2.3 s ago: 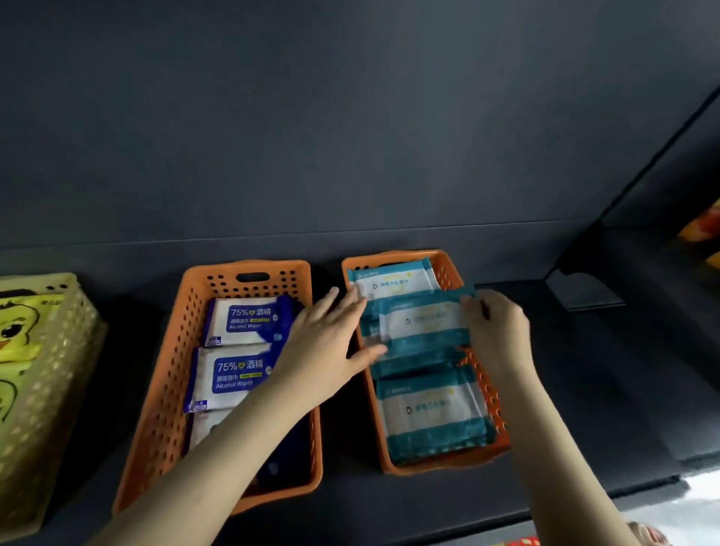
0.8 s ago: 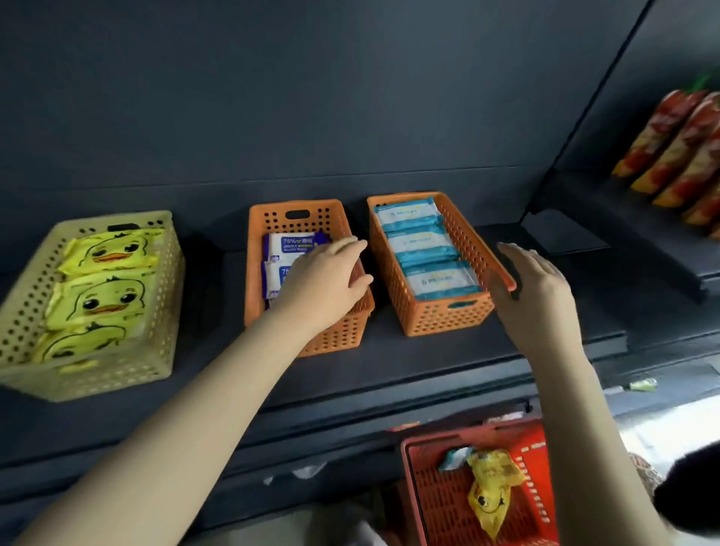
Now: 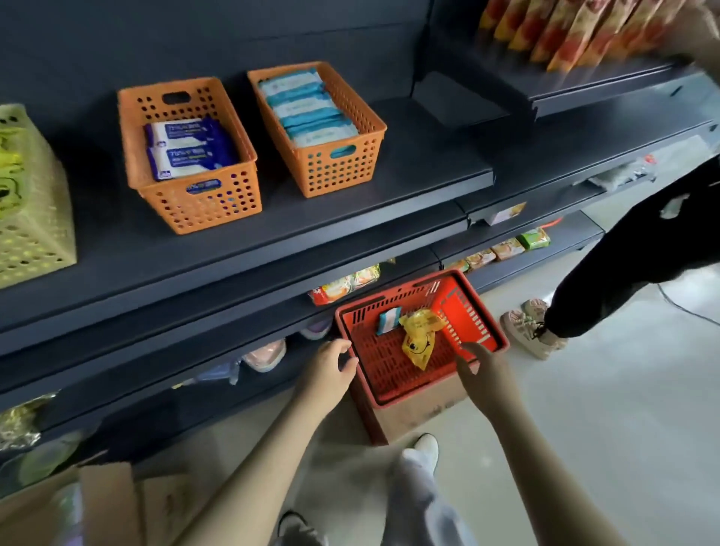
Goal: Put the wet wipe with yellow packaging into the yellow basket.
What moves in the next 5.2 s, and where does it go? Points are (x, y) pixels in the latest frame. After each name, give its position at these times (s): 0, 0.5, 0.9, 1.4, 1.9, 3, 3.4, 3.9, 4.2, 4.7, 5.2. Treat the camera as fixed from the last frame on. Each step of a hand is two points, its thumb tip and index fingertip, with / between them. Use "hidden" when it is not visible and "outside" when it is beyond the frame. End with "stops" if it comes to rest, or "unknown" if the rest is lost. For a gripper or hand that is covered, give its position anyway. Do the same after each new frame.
blue and white wet wipe pack: (389, 321) (389, 321) (388, 319) (390, 325) (399, 322) (134, 280) outside outside outside outside outside
yellow duck wet wipe pack: (417, 344) (417, 344) (417, 345) (409, 343) (444, 327) (228, 261) (35, 250) outside outside outside outside
left hand: (354, 359)/(350, 346) (399, 337)/(389, 335) (395, 318)/(382, 329) (386, 334)/(382, 337) (396, 330)/(394, 330) (154, 242)/(159, 243) outside outside outside outside outside
right hand: (457, 363)/(458, 346) (453, 324)/(453, 318) (420, 336)/(427, 339) (419, 344)/(431, 347) (454, 333)/(463, 334) (252, 222)/(273, 209) (117, 180)/(138, 222) outside/(41, 116) outside outside outside

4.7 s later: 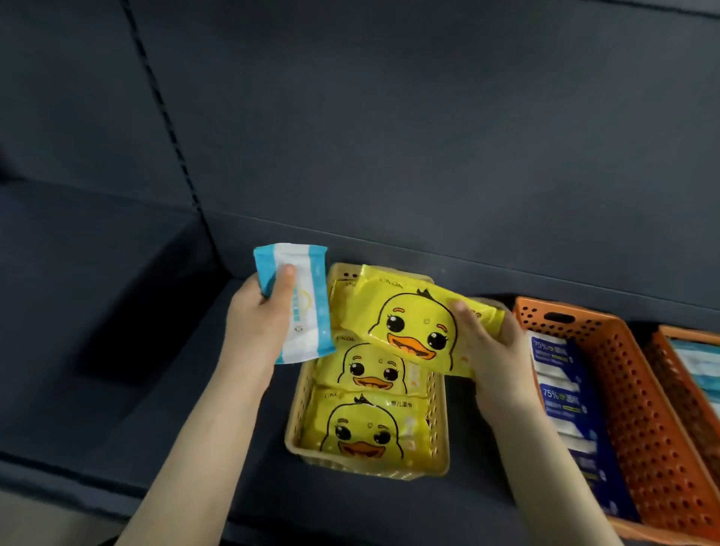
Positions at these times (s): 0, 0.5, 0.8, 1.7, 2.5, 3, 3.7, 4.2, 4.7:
blue and white wet wipe pack: (296, 302) (307, 301) (314, 298) (308, 300) (457, 338) outside outside outside outside
yellow duck wet wipe pack: (420, 323) (368, 353) (373, 364) stops
left hand: (288, 262)/(299, 276) (310, 274)/(317, 282) (316, 272)/(323, 280) (303, 272)/(314, 283) (412, 292)/(421, 300) outside outside outside/(697, 399) outside
right hand: (455, 302)/(461, 300) (391, 324)/(403, 314) (391, 334)/(407, 303) (334, 350)/(345, 313) (514, 351)/(521, 370) outside/(719, 411) outside outside outside

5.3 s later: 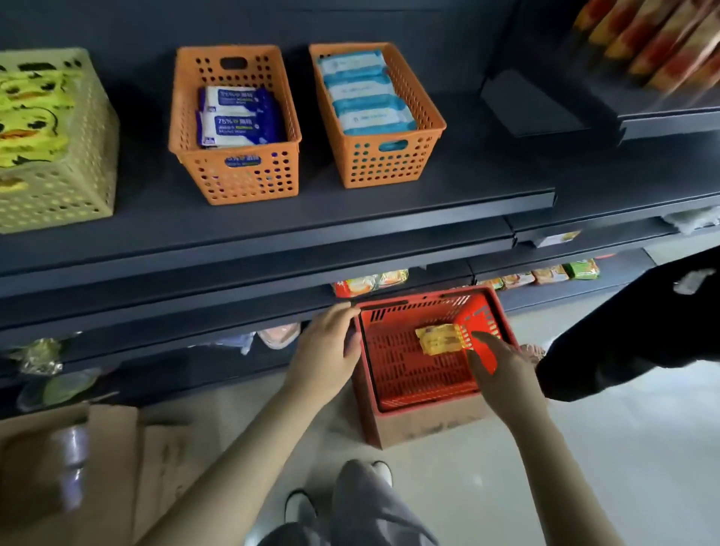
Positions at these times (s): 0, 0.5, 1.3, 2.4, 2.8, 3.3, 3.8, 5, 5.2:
yellow duck wet wipe pack: (442, 339) (442, 339) (405, 360) (385, 312) (185, 314) (8, 186) outside outside outside
left hand: (356, 334)/(356, 309) (379, 352)/(353, 343) (387, 358)/(358, 341) (351, 317)/(346, 307) (61, 290)/(112, 305) outside outside outside outside
right hand: (470, 354)/(470, 334) (439, 345)/(443, 333) (408, 361)/(408, 341) (428, 272)/(393, 287) (223, 263)/(228, 305) (53, 174)/(76, 124) (60, 22)/(20, 33) outside outside

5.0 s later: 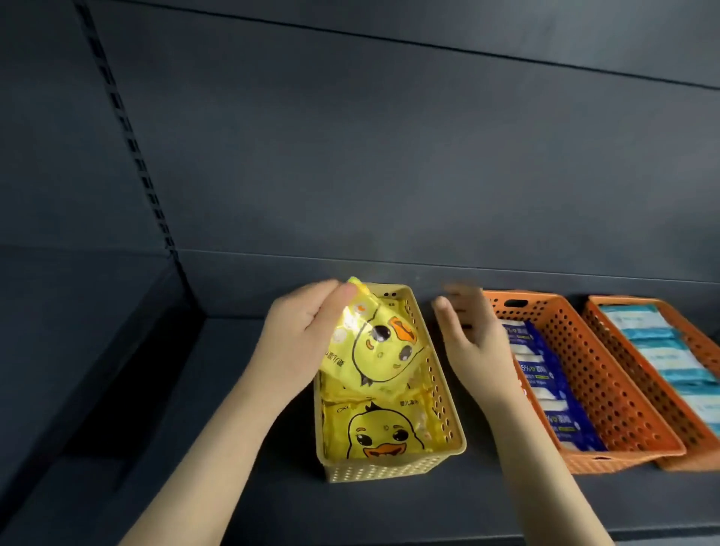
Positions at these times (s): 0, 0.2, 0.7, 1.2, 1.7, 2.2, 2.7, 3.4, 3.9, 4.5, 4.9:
yellow duck wet wipe pack: (374, 341) (373, 335) (388, 301) (384, 324) (406, 410) (383, 420) (387, 422) (384, 424) stops
left hand: (351, 282)/(336, 321) (375, 258)/(344, 295) (330, 269)/(331, 297) (317, 283)/(314, 312) (337, 350)/(335, 350) (362, 388)/(356, 374) (377, 437)/(385, 369) (367, 444)/(375, 366) (356, 434)/(359, 351) (350, 438)/(339, 400) (342, 448)/(336, 392)
right hand: (438, 300)/(434, 298) (380, 343)/(380, 309) (408, 303)/(410, 292) (450, 301)/(440, 338) (433, 365)/(428, 359) (393, 381)/(399, 377) (434, 429)/(409, 382) (410, 420)/(394, 374) (397, 433)/(381, 355) (411, 435)/(399, 398) (417, 447)/(390, 383)

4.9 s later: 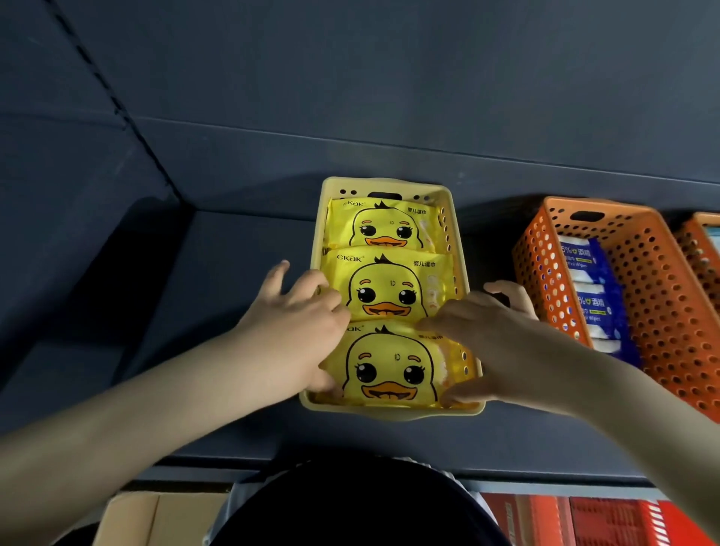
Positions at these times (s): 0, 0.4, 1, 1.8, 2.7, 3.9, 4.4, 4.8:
left hand: (341, 384)/(340, 317) (334, 382)/(347, 309) (369, 371)/(384, 275) (374, 311)/(380, 249) (352, 316)/(362, 258) (358, 246)/(355, 211) (360, 247)/(361, 206) (356, 249)/(363, 209)
right hand: (431, 395)/(406, 314) (428, 397)/(399, 310) (410, 368)/(395, 273) (394, 307)/(393, 251) (410, 312)/(394, 247) (400, 248)/(397, 204) stops

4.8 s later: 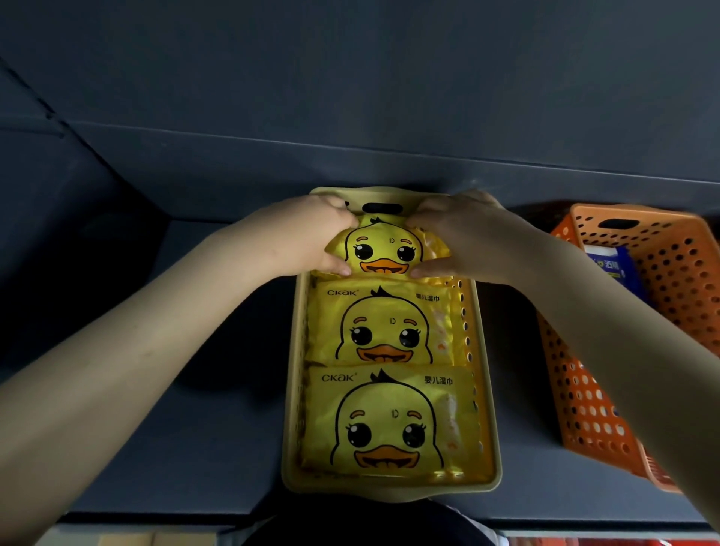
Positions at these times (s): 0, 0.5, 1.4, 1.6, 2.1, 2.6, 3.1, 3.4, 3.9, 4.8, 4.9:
left hand: (351, 272)/(359, 221) (346, 274)/(352, 225) (374, 281)/(382, 214) (380, 321)/(392, 257) (370, 403)/(380, 339) (361, 400)/(373, 344) (627, 276)/(605, 226) (635, 257)/(583, 214) (610, 256)/(583, 222) (609, 259)/(585, 235) (610, 259)/(585, 235)
right hand: (406, 270)/(401, 217) (412, 271)/(407, 217) (406, 271)/(392, 223) (414, 320)/(398, 273) (419, 401)/(404, 353) (434, 388)/(418, 336) (673, 272)/(668, 254) (632, 266)/(619, 267) (619, 265)/(612, 256) (643, 327)/(641, 304) (668, 348)/(655, 332)

